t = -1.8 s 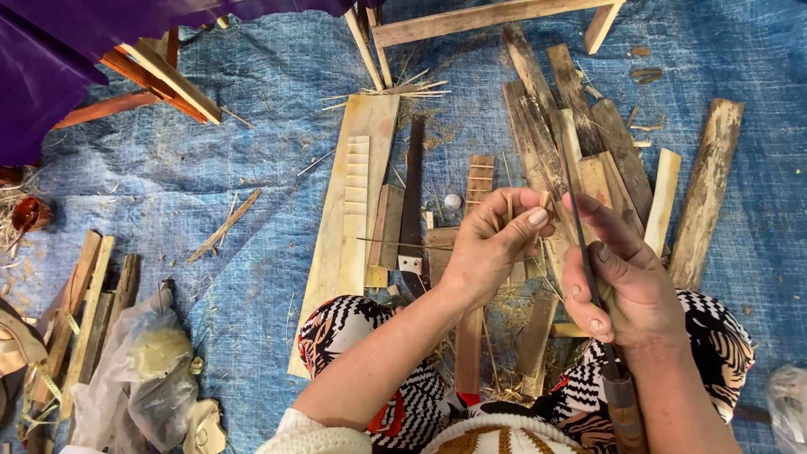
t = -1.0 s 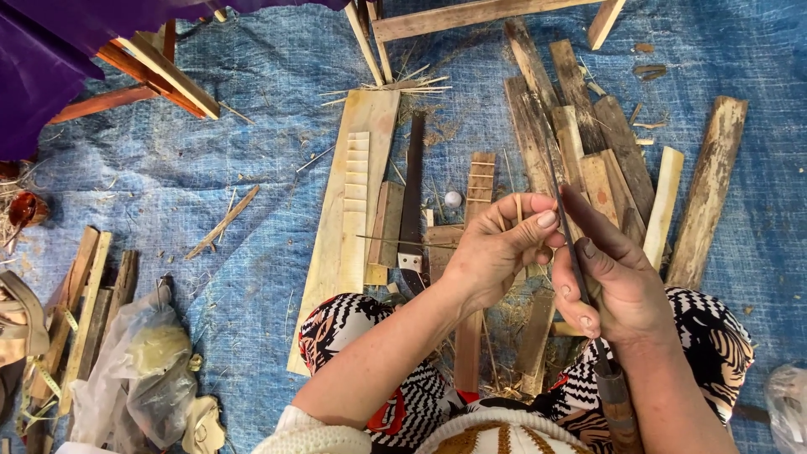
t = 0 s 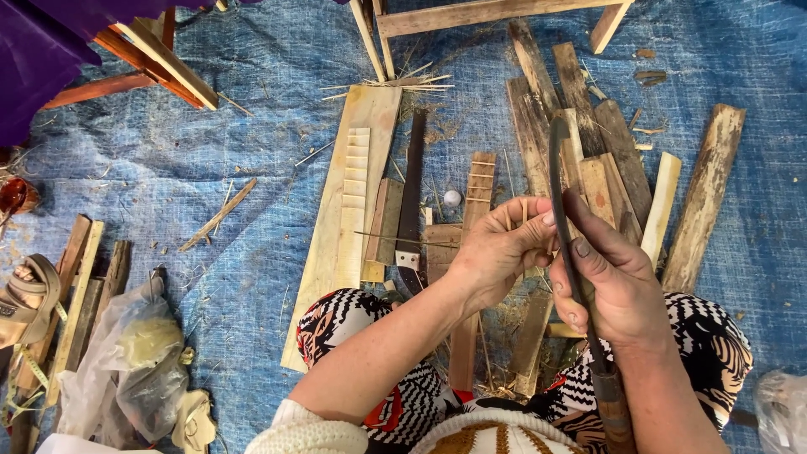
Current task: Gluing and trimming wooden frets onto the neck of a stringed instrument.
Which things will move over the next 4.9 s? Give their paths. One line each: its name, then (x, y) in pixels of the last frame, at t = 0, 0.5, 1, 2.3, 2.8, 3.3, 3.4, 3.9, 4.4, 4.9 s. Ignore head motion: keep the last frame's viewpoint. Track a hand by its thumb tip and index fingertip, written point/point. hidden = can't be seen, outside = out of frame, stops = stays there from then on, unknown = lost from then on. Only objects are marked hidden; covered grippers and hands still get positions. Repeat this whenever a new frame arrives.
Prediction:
curved billhook knife: (577, 288) (616, 279) (628, 281) (582, 280) (580, 284) (562, 293) (566, 292) (581, 290) (575, 291) (568, 293)
small bamboo fret sticks: (533, 216) (523, 200) (508, 180) (533, 208) (546, 212) (546, 210) (546, 209) (546, 207) (539, 211) (538, 216)
left hand: (551, 218)/(556, 216) (537, 197)/(539, 194) (508, 175)/(510, 178) (528, 204)/(533, 199) (544, 220)/(561, 206) (535, 238)/(551, 182) (539, 230)/(554, 205) (557, 216)/(560, 216) (549, 220)/(551, 216) (544, 219)/(537, 224)
right hand: (581, 247)/(568, 194) (625, 243)/(602, 191) (644, 242)/(618, 194) (592, 243)/(575, 193) (586, 251)/(571, 199) (554, 259)/(548, 198) (565, 260)/(552, 199) (586, 256)/(572, 194) (575, 265)/(568, 203) (565, 270)/(561, 209)

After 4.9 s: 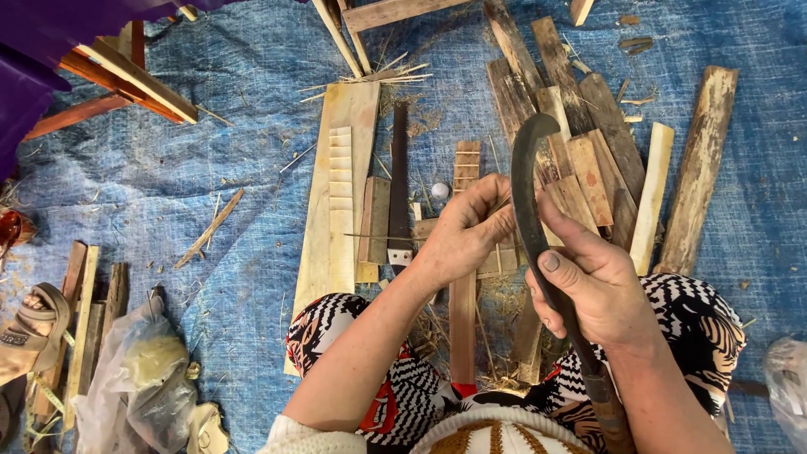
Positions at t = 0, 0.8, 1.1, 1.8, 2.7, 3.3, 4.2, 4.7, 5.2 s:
curved billhook knife: (550, 285) (556, 284) (599, 279) (563, 287) (585, 279) (583, 281) (570, 285) (566, 283) (560, 286)
small bamboo fret sticks: (515, 205) (514, 213) (539, 220) (522, 210) (538, 230) (541, 239) (527, 220) (514, 226) (510, 227)
left hand: (521, 209)/(515, 214) (527, 221)/(526, 222) (540, 227)/(545, 227) (533, 216)/(533, 217) (548, 240)/(549, 229) (555, 259)/(549, 234) (531, 225)/(545, 208) (535, 231)/(545, 217) (532, 231)/(538, 218)
right hand: (545, 261)/(538, 196) (563, 256)/(550, 210) (602, 248)/(573, 200) (574, 260)/(553, 205) (576, 240)/(572, 215) (578, 241)/(570, 230) (554, 243)/(564, 190) (572, 279)/(560, 208) (564, 283)/(555, 219)

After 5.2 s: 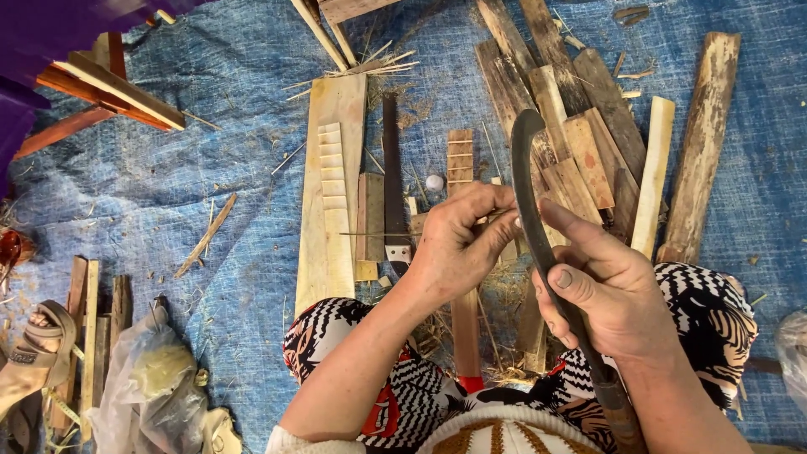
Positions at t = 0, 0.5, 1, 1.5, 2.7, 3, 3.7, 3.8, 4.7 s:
curved billhook knife: (551, 277) (553, 278) (553, 279) (554, 277) (566, 276) (626, 279) (573, 283) (572, 284) (548, 285)
small bamboo fret sticks: (497, 217) (500, 224) (500, 225) (503, 233) (524, 245) (529, 222) (519, 216) (521, 217) (495, 219)
left hand: (520, 220)/(526, 205) (523, 225)/(526, 219) (518, 225)/(526, 216) (528, 240)/(530, 242) (539, 253)/(545, 248) (533, 232)/(538, 221) (529, 227)/(530, 217) (530, 226)/(534, 217) (517, 223)/(526, 216)
right hand: (554, 275)/(543, 206) (562, 273)/(548, 220) (560, 273)/(545, 216) (563, 268)/(556, 235) (575, 259)/(570, 243) (636, 250)/(591, 199) (584, 263)/(559, 210) (583, 263)/(560, 212) (556, 283)/(548, 218)

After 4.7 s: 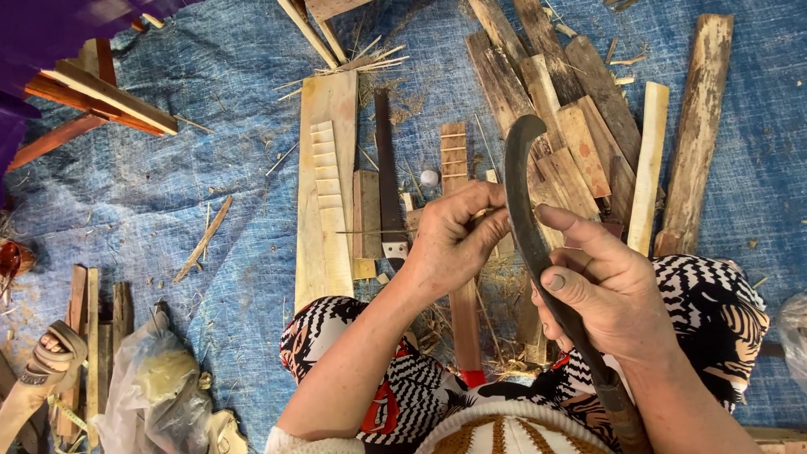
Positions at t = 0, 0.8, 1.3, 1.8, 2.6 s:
curved billhook knife: (543, 280) (559, 281) (558, 279) (577, 282) (755, 274)
small bamboo fret sticks: (489, 213) (512, 231) (512, 231) (520, 221) (500, 177)
left hand: (511, 217)/(520, 209) (530, 231)/(528, 229) (525, 234)/(526, 235) (529, 229)/(535, 218) (499, 191)/(511, 181)
right hand: (551, 278)/(543, 211) (568, 266)/(555, 223) (567, 263)/(552, 221) (587, 267)/(565, 211) (776, 229)/(744, 194)

